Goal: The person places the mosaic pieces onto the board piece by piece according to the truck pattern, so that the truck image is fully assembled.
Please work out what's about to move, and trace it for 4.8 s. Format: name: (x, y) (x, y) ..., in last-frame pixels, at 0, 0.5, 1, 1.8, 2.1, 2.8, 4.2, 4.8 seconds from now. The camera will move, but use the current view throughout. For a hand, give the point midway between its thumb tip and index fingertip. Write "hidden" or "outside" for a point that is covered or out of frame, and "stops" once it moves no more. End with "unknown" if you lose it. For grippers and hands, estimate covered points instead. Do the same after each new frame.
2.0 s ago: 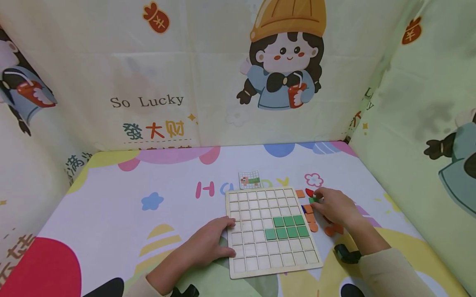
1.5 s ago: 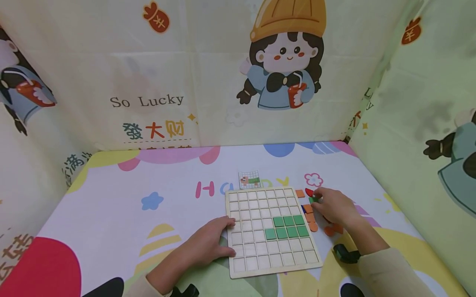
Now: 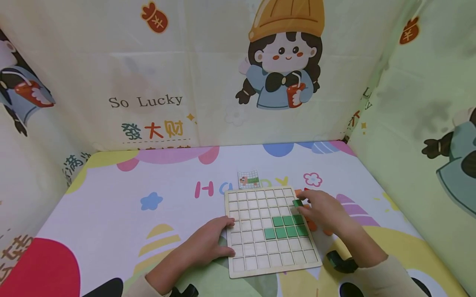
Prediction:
green square tile: (297, 203) (287, 208) (280, 211) (268, 218) (265, 221) stops
right hand: (298, 206) (288, 210) (280, 215) (268, 220) (267, 222) (264, 224) stops

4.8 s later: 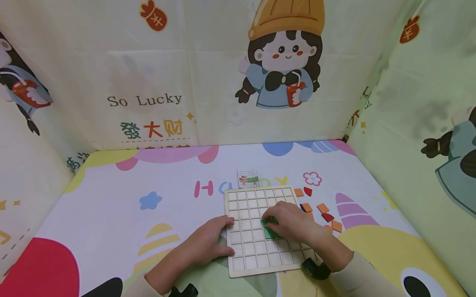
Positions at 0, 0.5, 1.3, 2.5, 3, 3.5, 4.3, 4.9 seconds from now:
right hand: (265, 226) (265, 226) (265, 226) (278, 215) (299, 213) (317, 215) (309, 209) (307, 210)

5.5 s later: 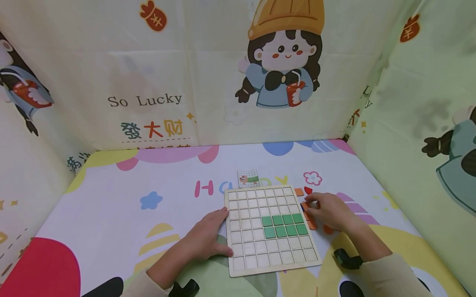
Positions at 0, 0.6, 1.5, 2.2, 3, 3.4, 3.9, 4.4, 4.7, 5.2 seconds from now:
orange square tile: (306, 205) (302, 205) (287, 209) (275, 216) (267, 221) (264, 225) (261, 229) (260, 230) (259, 232) (259, 234)
right hand: (306, 209) (302, 207) (286, 212) (273, 218) (266, 225) (261, 229) (259, 231) (260, 233) (258, 236) (257, 238)

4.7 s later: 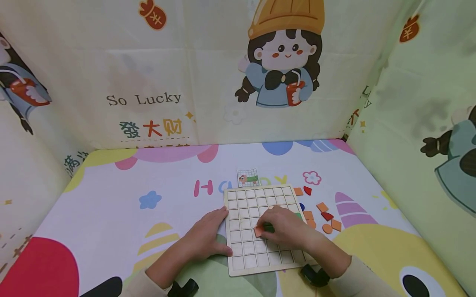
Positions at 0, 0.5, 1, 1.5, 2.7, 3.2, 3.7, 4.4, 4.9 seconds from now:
orange square tile: (308, 215) (308, 215) (308, 215) (308, 215) (308, 215) (308, 215) (308, 214) (309, 213) (298, 216)
right hand: (258, 236) (256, 237) (256, 238) (258, 231) (309, 214) (310, 217) (309, 218) (309, 219) (299, 220)

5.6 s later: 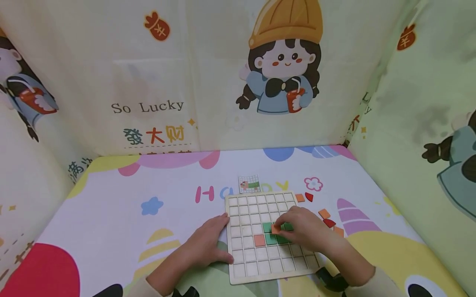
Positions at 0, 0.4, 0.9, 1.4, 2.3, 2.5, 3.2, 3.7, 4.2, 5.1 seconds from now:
orange square tile: (276, 229) (265, 234) (258, 239) (253, 241) (248, 242) stops
right hand: (276, 234) (266, 239) (258, 244) (252, 245) (247, 245) (246, 246) (263, 228) (295, 215) (317, 211) (325, 214)

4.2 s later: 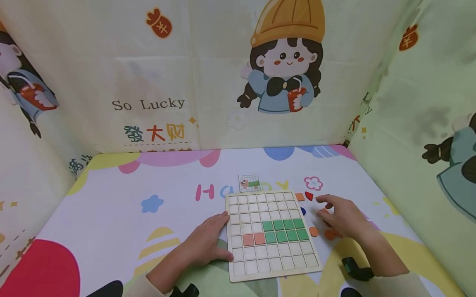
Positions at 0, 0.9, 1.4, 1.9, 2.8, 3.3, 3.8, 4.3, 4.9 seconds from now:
orange square tile: (324, 212) (324, 212) (323, 212) (320, 212) (313, 211) (294, 220) (277, 226) (261, 233) (245, 240)
right hand: (317, 210) (325, 214) (324, 216) (321, 214) (313, 215) (293, 223) (277, 231) (260, 236) (243, 245)

